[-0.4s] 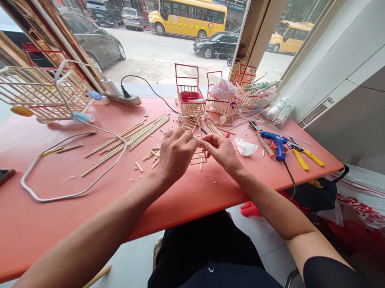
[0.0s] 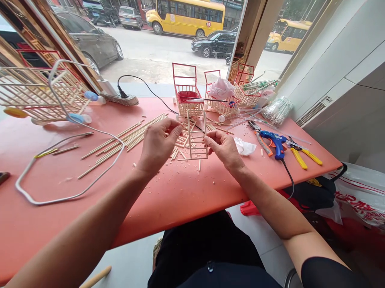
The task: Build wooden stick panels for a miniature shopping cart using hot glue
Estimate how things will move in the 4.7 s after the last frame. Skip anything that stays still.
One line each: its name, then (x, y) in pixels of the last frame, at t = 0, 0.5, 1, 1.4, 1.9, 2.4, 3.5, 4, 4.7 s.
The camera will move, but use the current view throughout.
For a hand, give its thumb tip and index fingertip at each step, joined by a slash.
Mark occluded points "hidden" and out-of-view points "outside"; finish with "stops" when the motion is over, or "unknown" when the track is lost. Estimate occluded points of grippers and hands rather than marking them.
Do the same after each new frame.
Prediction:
ladder-shaped wooden stick panel: (197, 141) (197, 140) (198, 140) (201, 141) (204, 144) (205, 145) (197, 149) stops
left hand: (184, 129)/(187, 132) (197, 139)/(193, 142) (199, 137)/(193, 142) (202, 139)/(195, 142) (203, 142)/(198, 144) (206, 142)/(200, 146) (197, 144)/(192, 147) (200, 145)/(194, 147) (198, 143)/(194, 141)
right hand: (201, 136)/(204, 138) (202, 138)/(205, 139) (200, 137)/(207, 140) (201, 134)/(209, 140) (197, 138)/(203, 142) (197, 140)/(202, 142) (203, 133)/(203, 144) (200, 143)/(202, 148) (198, 144)/(201, 150)

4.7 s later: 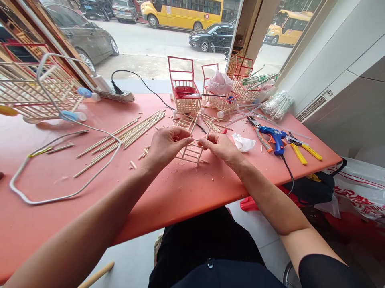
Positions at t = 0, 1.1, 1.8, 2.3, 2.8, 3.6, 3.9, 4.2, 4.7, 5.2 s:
blue hot glue gun: (276, 136) (276, 136) (276, 136) (276, 136) (276, 136) (276, 138) (283, 132) (295, 123) (247, 132) (230, 137)
short wooden stick: (196, 141) (197, 135) (197, 136) (204, 128) (201, 134) (198, 144) (198, 144) (196, 143) (194, 139) (193, 139)
left hand: (196, 139)/(192, 137) (194, 137)/(196, 135) (196, 137)/(196, 135) (182, 126)/(176, 128) (208, 137)/(198, 137) (200, 145)/(198, 147) (200, 147)/(197, 147) (201, 145)/(196, 146) (198, 140)/(196, 142) (195, 140)/(197, 142)
right hand: (196, 140)/(200, 146) (198, 130)/(203, 141) (199, 131)/(203, 143) (209, 122)/(208, 140) (202, 130)/(202, 153) (280, 139)/(285, 152) unknown

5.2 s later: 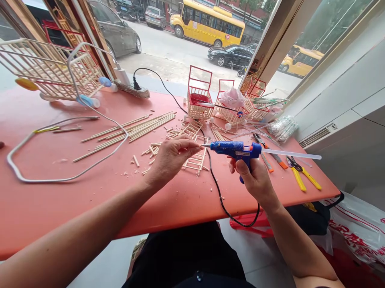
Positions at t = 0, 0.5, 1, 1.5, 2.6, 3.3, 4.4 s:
blue hot glue gun: (238, 151) (237, 151) (247, 147) (232, 161) (230, 158) (230, 160) (267, 141)
short wooden stick: (201, 146) (201, 146) (199, 148) (192, 141) (191, 141) (191, 142) (195, 152)
left hand: (203, 148)/(203, 150) (202, 148)/(204, 150) (202, 150)/(201, 151) (193, 135)/(187, 140) (194, 134)/(187, 141) (196, 135)/(187, 143) (203, 152)/(194, 154)
right hand: (236, 159)/(233, 171) (235, 158)/(233, 168) (241, 154)/(235, 161) (226, 170)/(222, 172) (224, 168)/(223, 171) (223, 168)/(222, 172) (271, 145)/(254, 153)

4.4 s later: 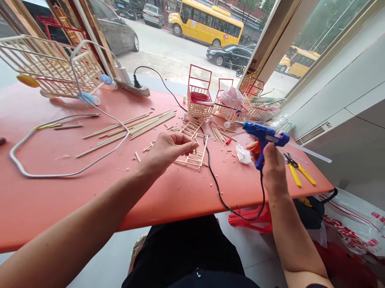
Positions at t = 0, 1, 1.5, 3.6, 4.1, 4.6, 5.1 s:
ladder-shaped wooden stick panel: (197, 153) (197, 153) (197, 153) (201, 152) (194, 153) (183, 152) (179, 153)
blue hot glue gun: (265, 137) (275, 155) stops
short wooden stick: (196, 147) (201, 150) (203, 154) hidden hidden hidden hidden
left hand: (204, 147)/(195, 149) (205, 151)/(200, 154) (213, 155)/(201, 157) (197, 148)/(196, 148) (192, 144)/(189, 145) (182, 148)/(180, 152) (178, 149)/(179, 153)

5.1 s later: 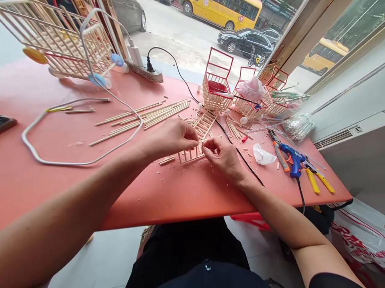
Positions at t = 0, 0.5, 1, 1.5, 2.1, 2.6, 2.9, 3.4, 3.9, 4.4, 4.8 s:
ladder-shaped wooden stick panel: (196, 150) (196, 150) (196, 150) (197, 151) (197, 150) (200, 147) (200, 143) (200, 144) (203, 140) (213, 122) (207, 125)
left hand: (196, 145)/(195, 150) (194, 145)/(194, 150) (196, 145)/(196, 150) (197, 145)/(196, 150) (195, 145)/(197, 150) (199, 144)/(196, 147) (198, 140)/(194, 138) (200, 141)/(193, 141) (204, 123)/(196, 129) (213, 130)/(207, 129) (213, 133)/(207, 129)
right hand: (203, 147)/(203, 150) (203, 149)/(203, 151) (202, 149)/(202, 152) (203, 148)/(203, 151) (203, 147)/(203, 149) (225, 130)/(227, 140) (234, 128)/(231, 137) (227, 131)/(223, 140) (228, 131)/(222, 142) (239, 124)/(229, 135) (233, 128)/(224, 137)

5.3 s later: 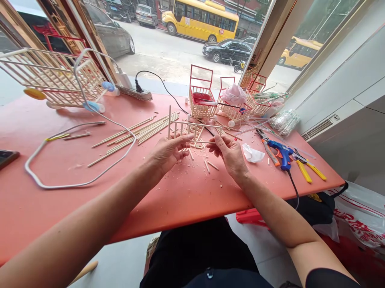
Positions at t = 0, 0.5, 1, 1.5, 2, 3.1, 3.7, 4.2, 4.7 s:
ladder-shaped wooden stick panel: (191, 133) (195, 130) (195, 135) (193, 139) (194, 143) (195, 148) (195, 148) (198, 152) (198, 153)
left hand: (197, 136)/(190, 136) (174, 118)/(162, 109) (181, 121)/(187, 122) (183, 130)/(186, 133) (184, 135)/(186, 138) (190, 140)/(192, 143) (188, 140)/(190, 146) (193, 145)/(194, 151) (196, 145)/(198, 150)
right hand: (214, 133)/(210, 142) (220, 130)/(215, 139) (215, 133)/(211, 142) (215, 134)/(210, 143) (207, 141)/(207, 143) (202, 145)/(204, 153) (207, 140)/(210, 147) (197, 149)/(202, 152) (200, 149)/(204, 153)

